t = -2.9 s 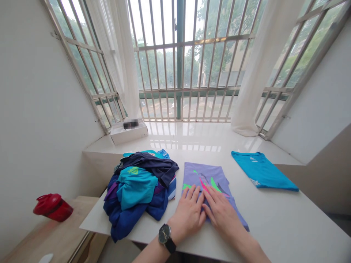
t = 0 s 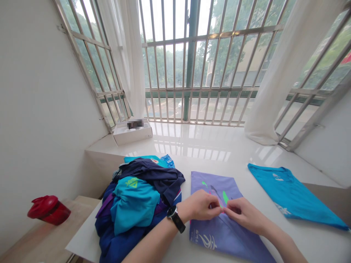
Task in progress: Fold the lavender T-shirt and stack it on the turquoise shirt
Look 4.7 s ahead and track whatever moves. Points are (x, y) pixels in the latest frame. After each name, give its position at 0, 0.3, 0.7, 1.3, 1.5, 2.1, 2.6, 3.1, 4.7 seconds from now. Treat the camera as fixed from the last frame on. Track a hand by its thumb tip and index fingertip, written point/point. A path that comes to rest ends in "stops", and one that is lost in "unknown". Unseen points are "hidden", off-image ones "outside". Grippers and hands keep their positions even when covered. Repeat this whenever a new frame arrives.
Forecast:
lavender T-shirt: (220, 212) (223, 214) (223, 215) (223, 222) (224, 224) (226, 231) (228, 239) (230, 244) outside
left hand: (219, 208)/(216, 210) (198, 183)/(197, 174) (199, 182)/(198, 171) (205, 191)/(206, 179) (208, 191)/(207, 182) (202, 190)/(201, 181) (196, 206)/(204, 208) (196, 214)/(202, 218) outside
right hand: (223, 205)/(235, 217) (229, 186)/(230, 177) (230, 184)/(233, 176) (229, 189)/(231, 182) (228, 192)/(230, 190) (232, 195)/(228, 185) (247, 216)/(241, 214) (256, 239)/(241, 233) outside

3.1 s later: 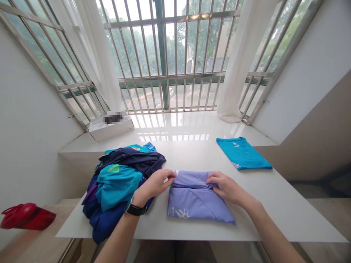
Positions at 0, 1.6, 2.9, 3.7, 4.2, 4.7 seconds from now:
lavender T-shirt: (197, 194) (197, 205) (196, 201) (193, 171) stops
left hand: (172, 181)/(177, 183) (175, 227)/(176, 220) (179, 208)/(183, 195) (192, 171)/(192, 158) (189, 166)/(187, 158) (180, 158)/(179, 151)
right hand: (215, 187)/(206, 186) (223, 227)/(220, 229) (211, 220)/(211, 202) (197, 170)/(194, 165) (194, 166)/(194, 157) (194, 165)/(195, 157)

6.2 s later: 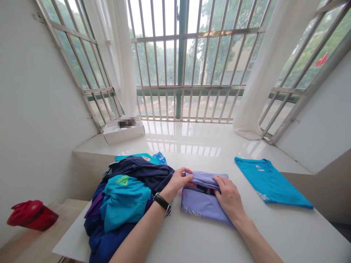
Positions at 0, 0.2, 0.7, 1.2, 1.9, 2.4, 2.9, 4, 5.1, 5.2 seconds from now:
left hand: (196, 176)/(192, 174) (192, 182)/(192, 179) (191, 190)/(190, 184) (187, 186)/(188, 184) (188, 187)/(187, 189) (191, 194)/(189, 188) (187, 192)/(185, 188) (187, 191)/(185, 190) (191, 194)/(186, 185) (192, 197)/(186, 186)
right hand: (218, 188)/(213, 178) (223, 188)/(215, 182) (224, 191)/(216, 188) (226, 195)/(218, 192) (226, 195)/(219, 192) (226, 197)/(221, 196) (227, 199)/(222, 199) (229, 200)/(234, 200) (224, 198)/(229, 194) (224, 197)/(227, 193)

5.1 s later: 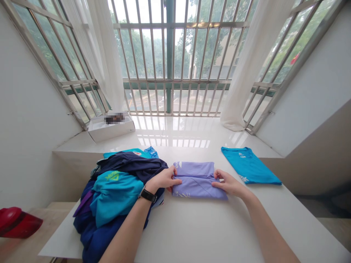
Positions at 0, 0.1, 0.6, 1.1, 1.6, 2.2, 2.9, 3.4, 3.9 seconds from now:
lavender T-shirt: (196, 180) (196, 179) (197, 177) (195, 177) (207, 189) (208, 187) stops
left hand: (182, 183)/(177, 176) (183, 185)/(177, 176) (182, 179)/(177, 175) (198, 186)/(194, 171) (212, 207)/(208, 187) (193, 199)/(197, 182) (187, 183)/(193, 176) (185, 181)/(192, 176) (186, 186)/(193, 183)
right hand: (212, 183)/(216, 180) (212, 182)/(214, 179) (212, 177)/(217, 177) (195, 180)/(197, 168) (209, 168)/(211, 160) (196, 172)/(195, 164) (197, 170)/(197, 163) stops

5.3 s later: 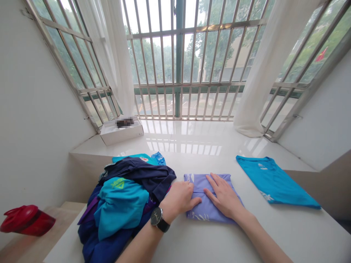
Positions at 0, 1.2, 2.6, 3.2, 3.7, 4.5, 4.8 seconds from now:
lavender T-shirt: (210, 196) (211, 194) (209, 194) (208, 197) (207, 192) (207, 204) (212, 238)
left hand: (202, 200)/(191, 195) (195, 188)/(191, 190) (203, 197)/(204, 186) (208, 195)/(208, 183) (205, 189)/(206, 179) (216, 217)/(217, 201) outside
right hand: (204, 189)/(206, 176) (205, 189)/(209, 176) (206, 193)/(206, 178) (209, 194)/(211, 179) (210, 193)/(209, 179) (221, 209)/(224, 194) outside

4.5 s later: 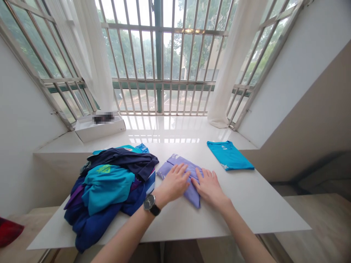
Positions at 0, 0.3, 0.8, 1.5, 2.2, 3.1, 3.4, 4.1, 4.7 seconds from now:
lavender T-shirt: (184, 178) (186, 197) (188, 216) (219, 193) (224, 163) (230, 151) (228, 150) (229, 154) (231, 153)
left hand: (189, 183)/(191, 172) (197, 262)/(199, 219) (187, 245)/(194, 240) (236, 162)/(225, 171) (218, 142)/(215, 147) (225, 137)/(223, 138) (240, 159)/(237, 150) (220, 195)/(219, 174) (133, 161)/(134, 155)
right hand: (194, 179)/(197, 169) (204, 232)/(204, 211) (216, 247)/(199, 224) (242, 227)/(217, 210) (238, 181)/(234, 179) (241, 159)/(242, 167) (247, 156)/(246, 154) (221, 153)/(234, 148) (226, 151)/(233, 147)

